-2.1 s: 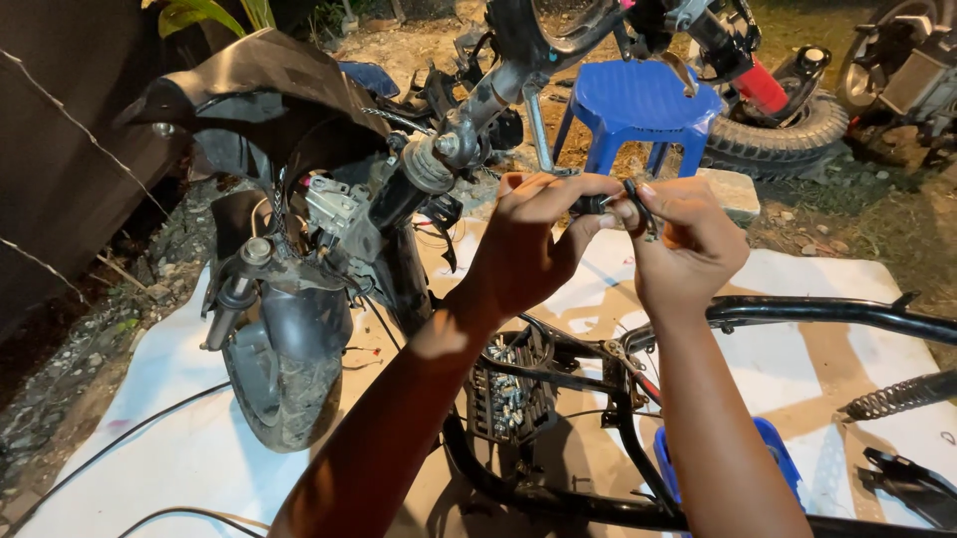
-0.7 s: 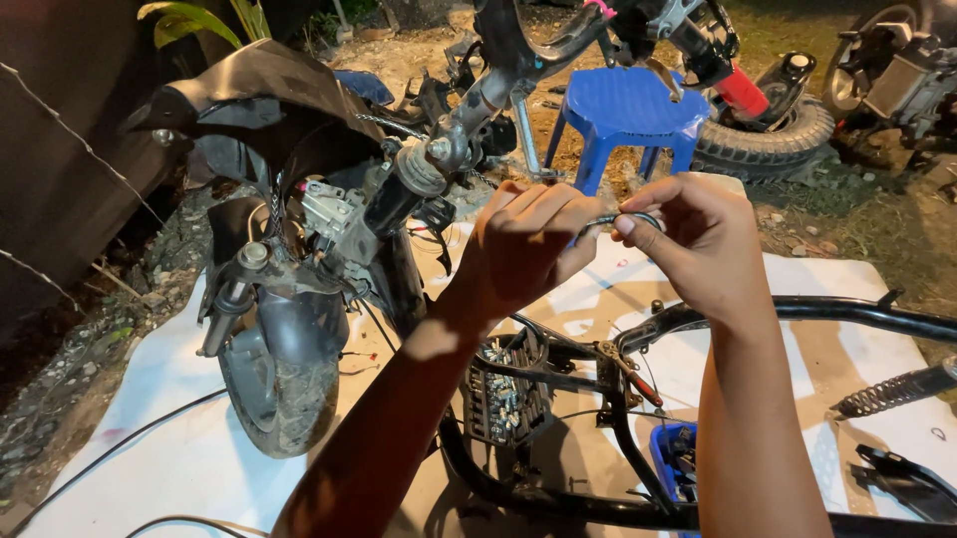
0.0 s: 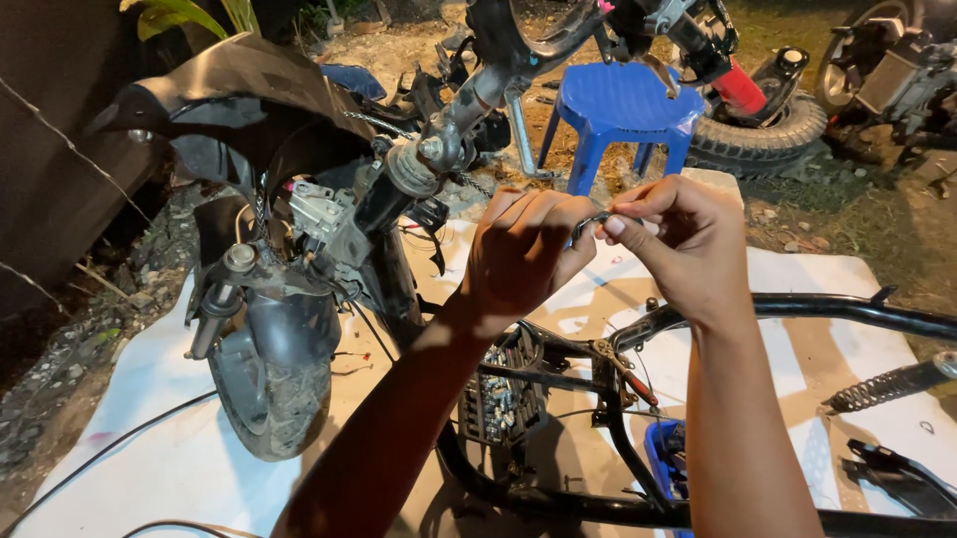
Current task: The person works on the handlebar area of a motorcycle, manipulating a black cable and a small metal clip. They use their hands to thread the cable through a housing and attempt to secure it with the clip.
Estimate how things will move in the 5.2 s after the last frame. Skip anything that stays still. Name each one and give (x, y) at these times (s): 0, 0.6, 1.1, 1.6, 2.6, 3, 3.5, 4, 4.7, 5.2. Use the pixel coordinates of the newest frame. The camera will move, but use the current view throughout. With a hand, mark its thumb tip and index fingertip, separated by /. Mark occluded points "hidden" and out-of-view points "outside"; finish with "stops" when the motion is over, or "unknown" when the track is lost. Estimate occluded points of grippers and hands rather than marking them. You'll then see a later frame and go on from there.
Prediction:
black cable with cylindrical end housing: (592, 220) (591, 218) (598, 218) (595, 219) (577, 216) (588, 222) (595, 217) (596, 210) (602, 190) (608, 183)
left hand: (592, 230)/(585, 210) (593, 231)/(594, 203) (599, 238)/(599, 210) (590, 237)/(591, 210) (577, 238)/(547, 203) (595, 251)/(548, 215) (560, 225)/(556, 196) (556, 218)/(557, 199) (565, 207)/(563, 187) (573, 201)/(569, 175)
right hand: (613, 223)/(630, 216) (620, 220)/(634, 215) (617, 221)/(628, 217) (627, 218)/(639, 212) (610, 224)/(614, 205) (638, 242)/(641, 243) (636, 235)/(641, 240) (628, 208)/(628, 221) (637, 184)/(631, 191) (654, 209)/(651, 184)

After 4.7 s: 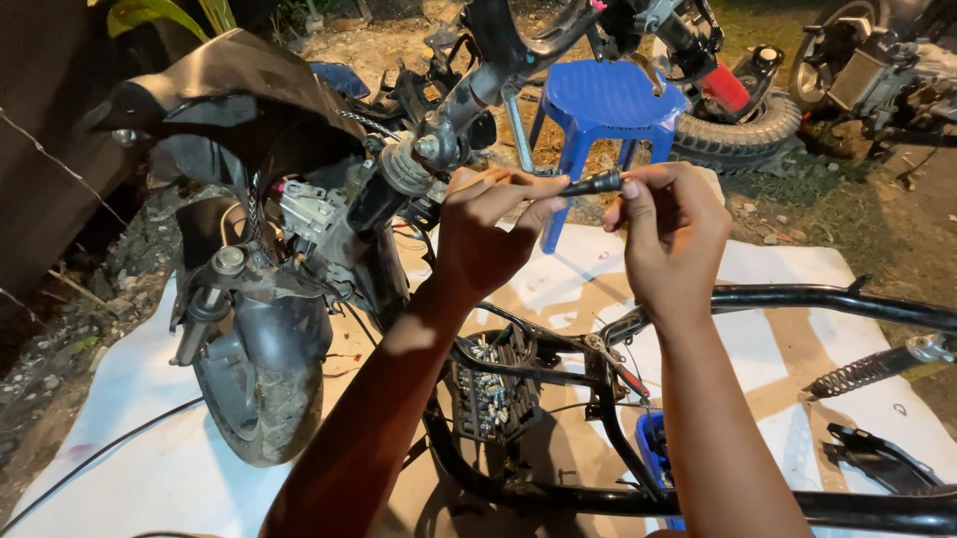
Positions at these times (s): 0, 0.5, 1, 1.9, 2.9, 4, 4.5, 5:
black cable with cylindrical end housing: (598, 184) (605, 177) (615, 190) (622, 192) (627, 173) (622, 192) (600, 184) (577, 213)
left hand: (562, 202)/(560, 182) (570, 195)/(566, 170) (582, 210)/(575, 193) (597, 210)/(602, 197) (606, 194)/(602, 175) (602, 199)/(616, 173) (542, 197)/(575, 194) (539, 187)/(577, 176)
right hand: (632, 178)/(626, 185) (649, 202)/(645, 178) (659, 204)/(627, 159) (675, 201)/(637, 165) (660, 174)/(657, 163) (637, 207)/(641, 198) (629, 196)/(633, 190) (589, 242)/(606, 225)

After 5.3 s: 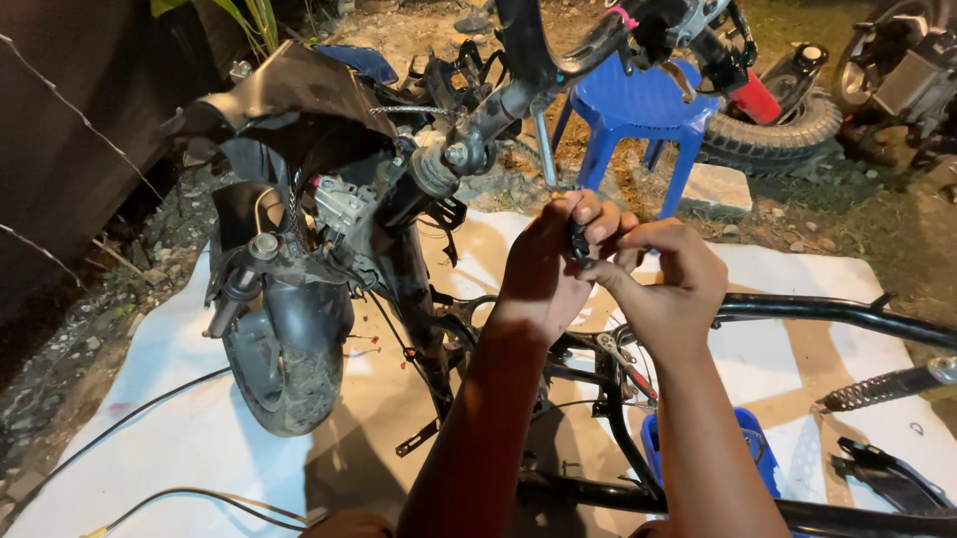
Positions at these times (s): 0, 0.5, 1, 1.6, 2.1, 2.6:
black cable with cylindrical end housing: (579, 245) (579, 254) (571, 263) (569, 269) (563, 270) (560, 271)
left hand: (562, 192)/(579, 224) (578, 197)/(591, 235) (572, 224)/(581, 232) (567, 232)/(574, 244) (560, 236)/(580, 239) (563, 246)/(564, 254)
right hand: (588, 267)/(628, 243) (571, 290)/(620, 203) (564, 286)/(581, 251) (555, 299)/(579, 265) (552, 294)/(570, 262) (554, 297)/(562, 261)

